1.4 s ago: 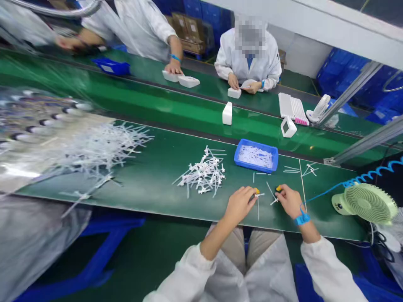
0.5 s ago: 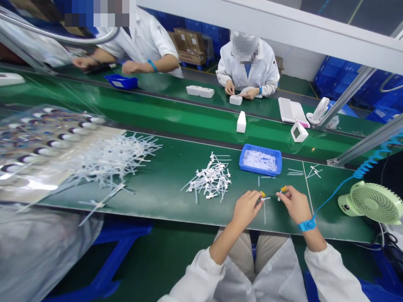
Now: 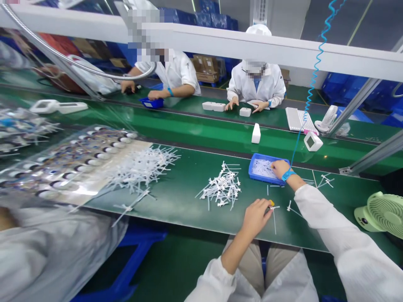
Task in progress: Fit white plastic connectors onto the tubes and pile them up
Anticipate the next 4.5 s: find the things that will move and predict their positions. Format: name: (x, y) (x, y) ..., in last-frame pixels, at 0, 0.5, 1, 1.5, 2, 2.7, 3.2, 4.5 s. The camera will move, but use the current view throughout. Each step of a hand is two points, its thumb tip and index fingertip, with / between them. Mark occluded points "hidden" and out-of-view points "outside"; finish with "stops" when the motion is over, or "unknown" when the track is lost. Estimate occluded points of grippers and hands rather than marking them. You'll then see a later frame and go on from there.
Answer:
white connector with tubes: (274, 210) (274, 209) (273, 209) (274, 219) stops
short translucent tube: hidden (276, 164) (291, 187) stops
left hand: (270, 210)/(271, 208) (270, 210)/(272, 208) (269, 209)/(271, 207) (270, 219)/(270, 216) stops
right hand: (269, 170)/(271, 168) (278, 165)/(274, 164) (294, 186)/(293, 186) (283, 213)/(282, 212) (276, 217)/(276, 218) (275, 218)/(276, 211) (273, 217)/(271, 218) (275, 219)/(274, 219)

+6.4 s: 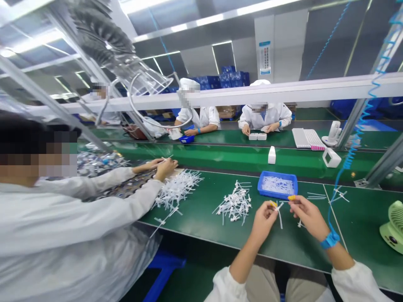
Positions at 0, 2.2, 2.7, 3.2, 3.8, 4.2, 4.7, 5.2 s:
white connector with tubes: (278, 210) (303, 228) (303, 224) (303, 219) (303, 219) (304, 223) stops
left hand: (279, 212)/(276, 210) (305, 236)/(305, 232) (301, 227)/(307, 232) (286, 195)/(290, 187) (302, 215)/(309, 223) (304, 221)/(306, 227) (303, 222)/(303, 222) (303, 223)/(302, 222)

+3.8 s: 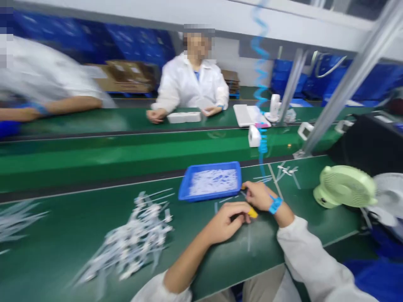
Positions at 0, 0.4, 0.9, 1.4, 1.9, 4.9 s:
left hand: (247, 217)/(256, 223) (251, 219)/(254, 225) (251, 218)/(252, 216) (251, 220)/(251, 217) (254, 223)/(251, 222) (253, 219)/(253, 216)
right hand: (249, 198)/(239, 193) (265, 179)/(264, 178) (322, 192)/(319, 192) (327, 189)/(324, 189) (314, 192)/(313, 191) (272, 204)/(276, 204)

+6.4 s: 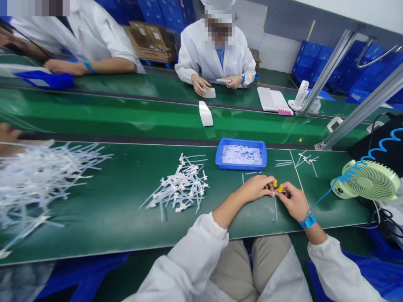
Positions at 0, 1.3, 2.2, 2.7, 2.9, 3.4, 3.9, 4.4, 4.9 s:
white connector with tubes: (275, 194) (275, 193) (276, 192) (272, 182) (271, 178) (267, 166) (268, 169) (266, 169) (281, 159)

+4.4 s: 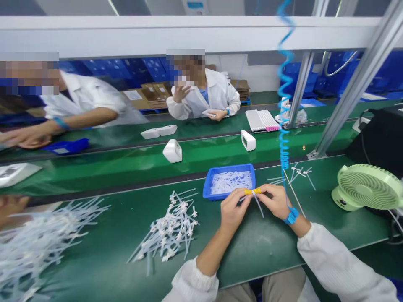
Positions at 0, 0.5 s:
white connector with tubes: (254, 194) (269, 179)
left hand: (251, 194)/(251, 194) (251, 193)/(248, 186)
right hand: (256, 194)/(253, 195) (271, 176)/(270, 173)

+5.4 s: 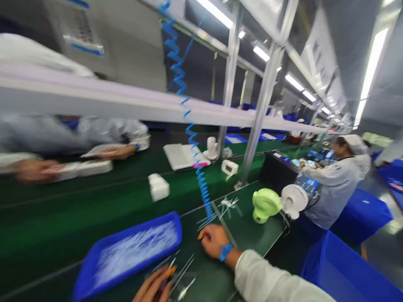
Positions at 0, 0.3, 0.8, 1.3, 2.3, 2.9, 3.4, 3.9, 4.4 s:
white connector with tubes: (179, 276) (179, 276) (186, 271) (187, 272) (196, 271) (188, 286) (188, 285) (191, 276) (195, 275)
left hand: (179, 269)/(183, 256) (149, 300)/(157, 273) (176, 276)/(177, 270) (183, 262)/(186, 260) (191, 277)/(191, 270) (176, 290)/(192, 280) (186, 283)/(191, 278) (188, 278)/(189, 273) (190, 277)/(190, 271)
right hand: (207, 236)/(202, 239) (209, 235)/(203, 238) (198, 234)/(193, 235) (180, 233)/(172, 234) (171, 250)/(170, 252) (174, 241)/(167, 245) (179, 233)/(172, 230) (175, 239)/(166, 243) (166, 248)/(164, 254)

